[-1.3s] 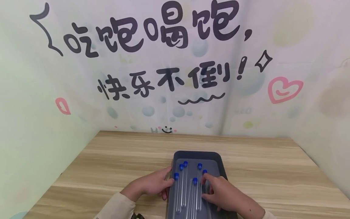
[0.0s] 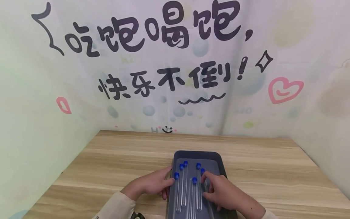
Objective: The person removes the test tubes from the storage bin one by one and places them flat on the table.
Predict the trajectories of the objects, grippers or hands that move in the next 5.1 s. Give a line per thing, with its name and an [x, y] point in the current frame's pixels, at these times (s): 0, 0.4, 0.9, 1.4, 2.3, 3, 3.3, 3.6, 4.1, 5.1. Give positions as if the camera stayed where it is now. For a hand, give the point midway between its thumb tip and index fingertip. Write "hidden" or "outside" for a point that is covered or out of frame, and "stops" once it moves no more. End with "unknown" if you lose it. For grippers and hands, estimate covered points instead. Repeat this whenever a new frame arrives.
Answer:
clear test tube with blue cap: [207, 192] [207, 192] [207, 191] [206, 189] [213, 178] [219, 173] [222, 169] [224, 170] [228, 172] [230, 185]
right hand: [200, 189] [201, 188] [200, 186] [200, 183] [210, 172] [217, 164] [221, 159] [223, 159] [226, 161] [225, 173]

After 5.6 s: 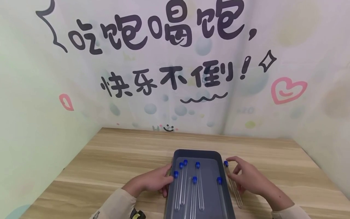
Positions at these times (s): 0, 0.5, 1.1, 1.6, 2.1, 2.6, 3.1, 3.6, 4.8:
clear test tube with blue cap: [233, 184] [229, 192] stops
right hand: [225, 167] [218, 156] [203, 158] [199, 161] [199, 163] [198, 165] [198, 165] [193, 163] [191, 172]

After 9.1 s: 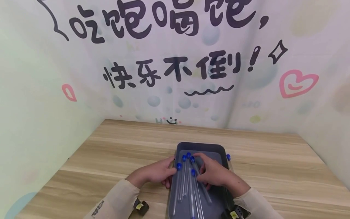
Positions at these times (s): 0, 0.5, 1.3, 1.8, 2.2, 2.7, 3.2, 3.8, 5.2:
clear test tube with blue cap: [201, 180] [200, 177] [201, 174] [202, 173] [201, 172] [201, 172] [201, 172] [200, 171] [211, 162]
right hand: [194, 166] [194, 163] [196, 159] [196, 158] [196, 158] [196, 158] [196, 158] [195, 156] [207, 146]

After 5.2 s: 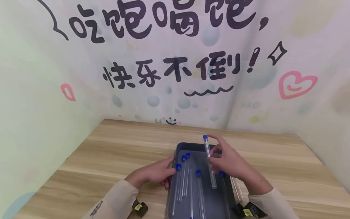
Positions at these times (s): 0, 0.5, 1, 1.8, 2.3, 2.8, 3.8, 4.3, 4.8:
clear test tube with blue cap: [210, 162] [220, 162] [226, 166] [232, 168] [234, 170] [234, 171] [230, 173] stops
right hand: [207, 146] [217, 147] [223, 150] [227, 149] [231, 149] [230, 151] [226, 157] stops

